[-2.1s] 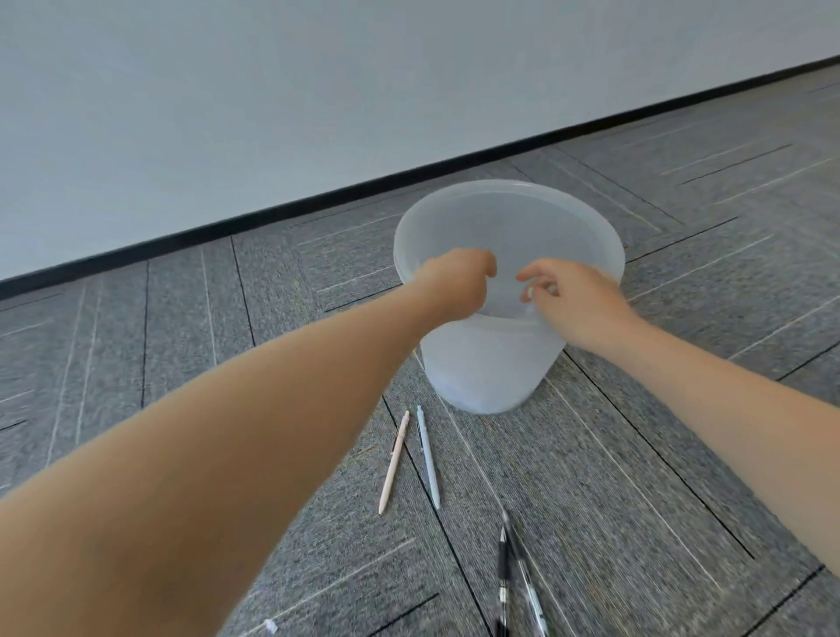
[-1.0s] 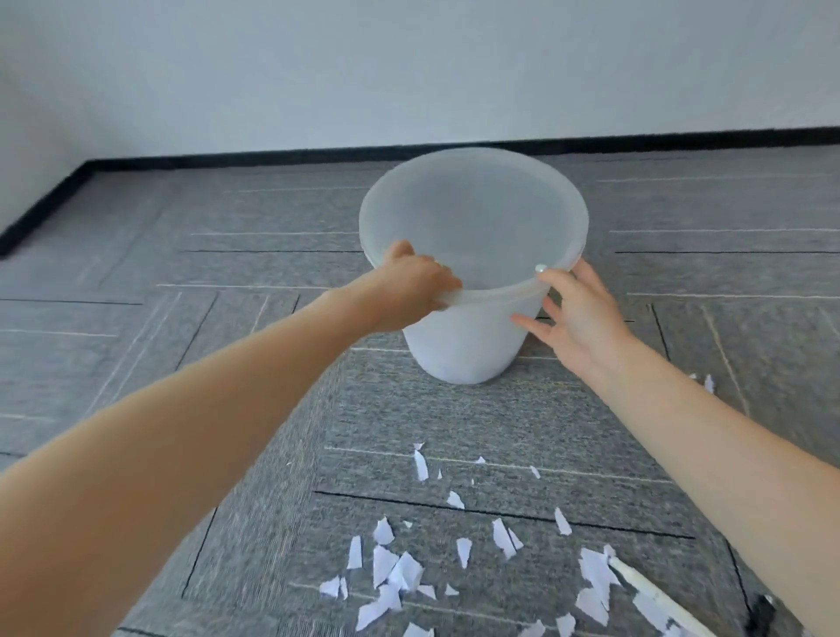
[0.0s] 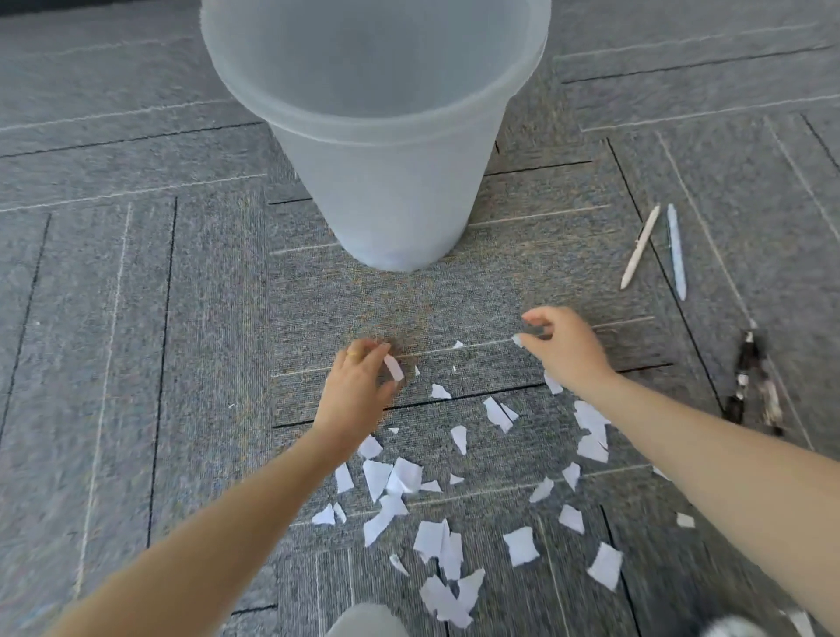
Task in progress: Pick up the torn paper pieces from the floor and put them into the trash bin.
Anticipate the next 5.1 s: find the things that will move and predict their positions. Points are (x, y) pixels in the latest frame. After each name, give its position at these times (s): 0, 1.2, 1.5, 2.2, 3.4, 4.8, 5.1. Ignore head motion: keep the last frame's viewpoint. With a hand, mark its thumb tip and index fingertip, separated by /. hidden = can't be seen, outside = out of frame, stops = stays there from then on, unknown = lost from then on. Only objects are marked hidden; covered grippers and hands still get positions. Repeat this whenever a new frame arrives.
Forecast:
torn white paper scraps: (392, 368) (410, 370) (420, 376) (443, 390) (369, 80) hidden hidden
torn white paper scraps: (518, 340) (455, 344) (455, 349) (455, 371) (449, 37) hidden hidden
pile of torn white paper: (394, 483) (394, 483) (394, 483) (394, 483) (394, 483) (399, 483) (437, 538)
left hand: (395, 375)/(386, 336) (410, 369)/(415, 367) (403, 365)/(416, 371) (442, 385)/(435, 380) (379, 50)/(357, 98) (430, 497)/(384, 427) (454, 580)/(444, 487)
right hand: (515, 334)/(519, 320) (453, 343)/(454, 337) (459, 340)/(459, 349) (453, 364)/(456, 362) (453, 38)/(437, 39) (466, 464)/(469, 415) (471, 553)/(460, 502)

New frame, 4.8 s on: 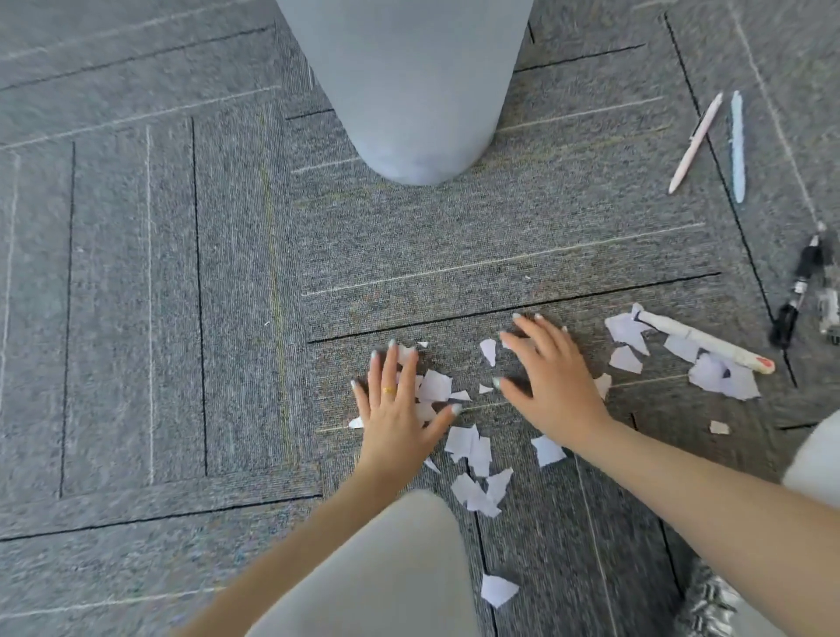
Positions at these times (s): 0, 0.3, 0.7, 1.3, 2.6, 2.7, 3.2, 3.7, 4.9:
pile of torn white paper: (429, 391) (466, 442) (504, 426) (487, 346) hidden hidden hidden hidden hidden
torn white paper scraps: hidden hidden (507, 373) (507, 373) (507, 373) (507, 373) (507, 373) (507, 373) (467, 415)
left hand: (460, 402)/(414, 340) (483, 475)/(474, 398) (520, 481)/(523, 415) (494, 336)/(490, 339) outside outside (401, 458)/(403, 440) (434, 459)/(430, 438) (422, 427)/(421, 435)
right hand: (495, 374)/(498, 329) (499, 453)/(489, 410) (556, 368)/(585, 318) (539, 445)/(543, 419) outside outside (437, 167)/(404, 163) (505, 377)/(486, 346) (474, 410)/(473, 408)

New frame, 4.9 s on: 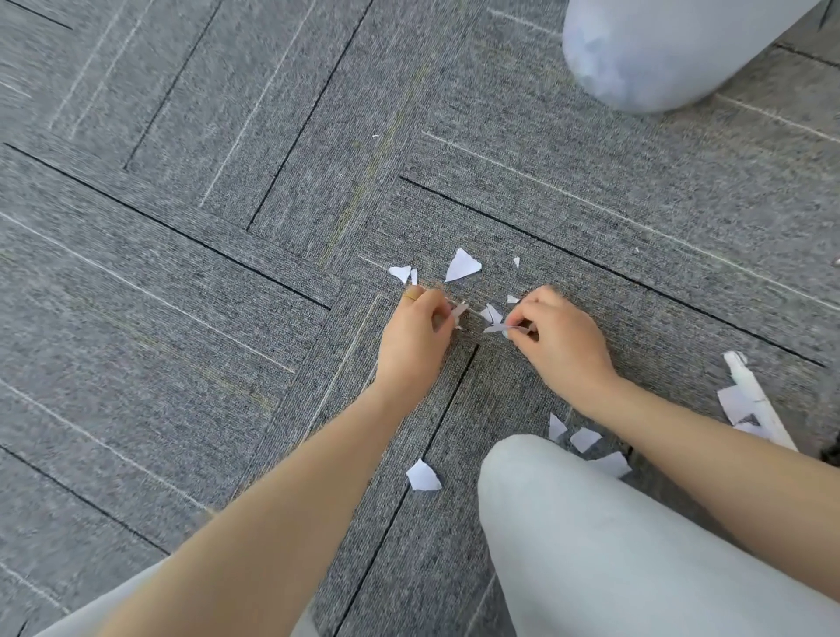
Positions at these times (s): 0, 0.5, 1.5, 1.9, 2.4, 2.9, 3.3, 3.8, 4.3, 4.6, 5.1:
torn white paper scraps: (458, 311) (443, 320) (415, 285) (417, 289) (458, 270) (465, 264) (473, 274) (463, 272) (438, 288) (440, 286) (437, 293)
torn white paper scraps: (497, 326) (493, 322) (471, 330) (470, 334) (506, 305) (502, 302) (494, 320) (489, 321) (515, 256) (513, 254) (551, 322)
left hand: (451, 311)/(446, 316) (430, 314)/(431, 314) (406, 282)/(406, 280) (405, 278)/(407, 285) (433, 265)/(435, 270) (450, 260)/(457, 235) (459, 266)/(459, 277) (444, 266)/(452, 276) (428, 288)/(438, 294) (430, 285)/(438, 292) (427, 293)/(433, 302)
right hand: (506, 327)/(505, 326) (503, 319)/(498, 323) (475, 327)/(464, 312) (473, 327)/(473, 327) (516, 303)/(510, 300) (507, 308)/(505, 297) (499, 323)/(495, 318) (497, 319)/(495, 314) (522, 258)/(519, 258) (520, 251)/(520, 261) (559, 324)/(553, 329)

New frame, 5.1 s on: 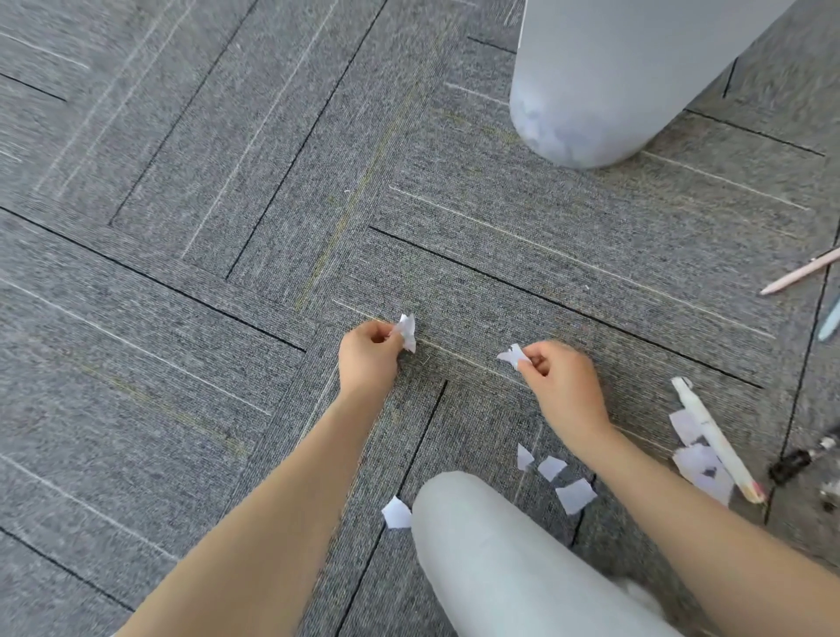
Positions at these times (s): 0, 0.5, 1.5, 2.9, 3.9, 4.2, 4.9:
torn white paper scraps: (407, 332) (407, 336) (550, 38) hidden hidden hidden hidden
torn white paper scraps: (513, 356) (512, 353) outside hidden hidden hidden hidden
torn white paper scraps: (396, 514) (396, 514) hidden hidden (450, 479) (512, 457) (677, 399)
torn white paper scraps: (575, 495) (575, 495) (575, 495) (575, 495) (578, 502) (624, 472) (582, 472)
left hand: (397, 333)/(402, 342) (399, 334)/(406, 343) (552, 64)/(554, 76) (694, 15)/(706, 26) (463, 481)/(462, 475) (510, 455)/(529, 454) (704, 384)/(685, 382)
right hand: (521, 358)/(516, 362) (518, 354)/(514, 362) outside outside (566, 499)/(575, 509) (606, 469)/(608, 481) (584, 466)/(583, 492)

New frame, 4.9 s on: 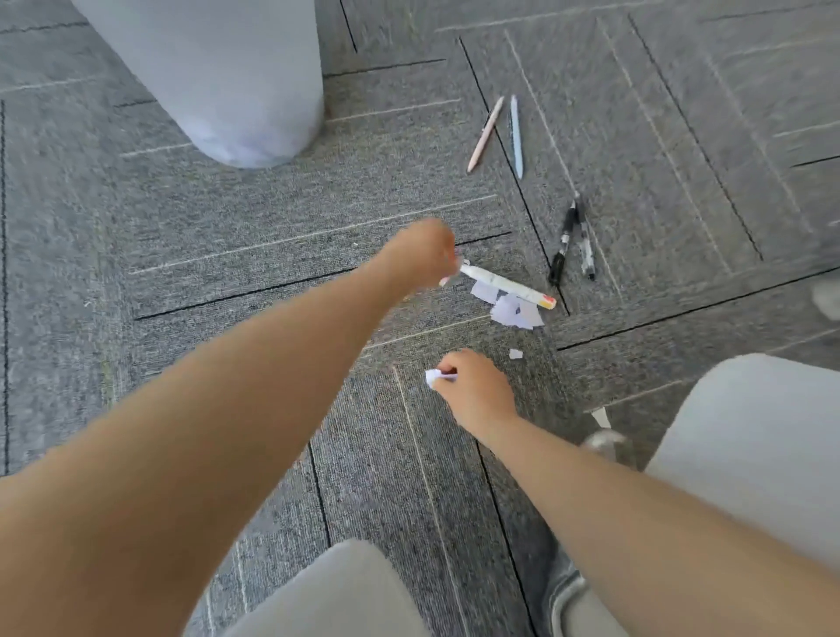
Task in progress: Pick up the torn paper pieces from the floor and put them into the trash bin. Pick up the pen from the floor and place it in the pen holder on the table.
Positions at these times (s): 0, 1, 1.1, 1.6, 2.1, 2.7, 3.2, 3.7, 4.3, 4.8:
torn white paper scraps: (446, 278) (514, 302) (508, 296) (478, 270) (486, 293) (516, 349) (439, 272) outside outside hidden
torn white paper scraps: (438, 377) (540, 304) (542, 301) (527, 306) (622, 382) (608, 412) (532, 291) hidden outside hidden
left hand: (454, 256)/(448, 264) (511, 305)/(506, 311) (509, 304)/(509, 309) (476, 268)/(478, 274) (489, 287)/(494, 291) (515, 339)/(511, 348) (445, 272)/(440, 268) outside outside outside
right hand: (438, 371)/(446, 390) (518, 305)/(524, 318) (518, 305)/(524, 307) (520, 315)/(528, 320) (613, 399)/(610, 390) (607, 416)/(625, 427) (520, 304)/(515, 300) outside outside outside

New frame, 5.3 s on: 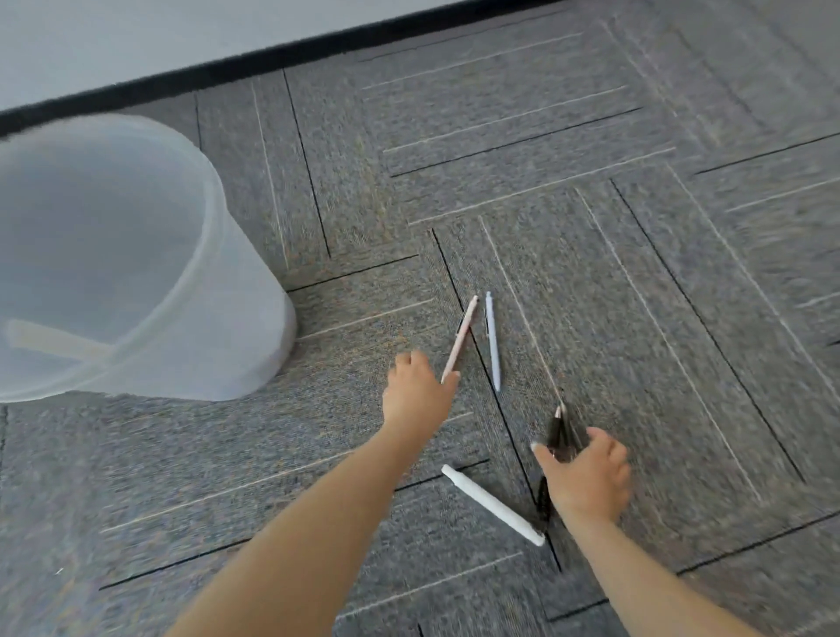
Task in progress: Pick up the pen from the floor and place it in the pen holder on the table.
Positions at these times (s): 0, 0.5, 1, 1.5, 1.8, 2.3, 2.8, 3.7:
pink and light blue pens: (476, 340) (467, 343) (368, 460) (192, 244) hidden hidden hidden hidden
black and clear pens: (556, 453) (548, 463) (461, 461) (353, 231) hidden hidden hidden hidden
thick white pen: (493, 504) (493, 504) (462, 484) (339, 248) hidden hidden hidden hidden
left hand: (455, 369)/(422, 355) (467, 360)/(461, 339) (382, 434)/(392, 452) (186, 163)/(225, 226) unknown
right hand: (534, 442)/(589, 433) (533, 449)/(540, 440) (429, 464)/(442, 479) (266, 181)/(291, 200) unknown

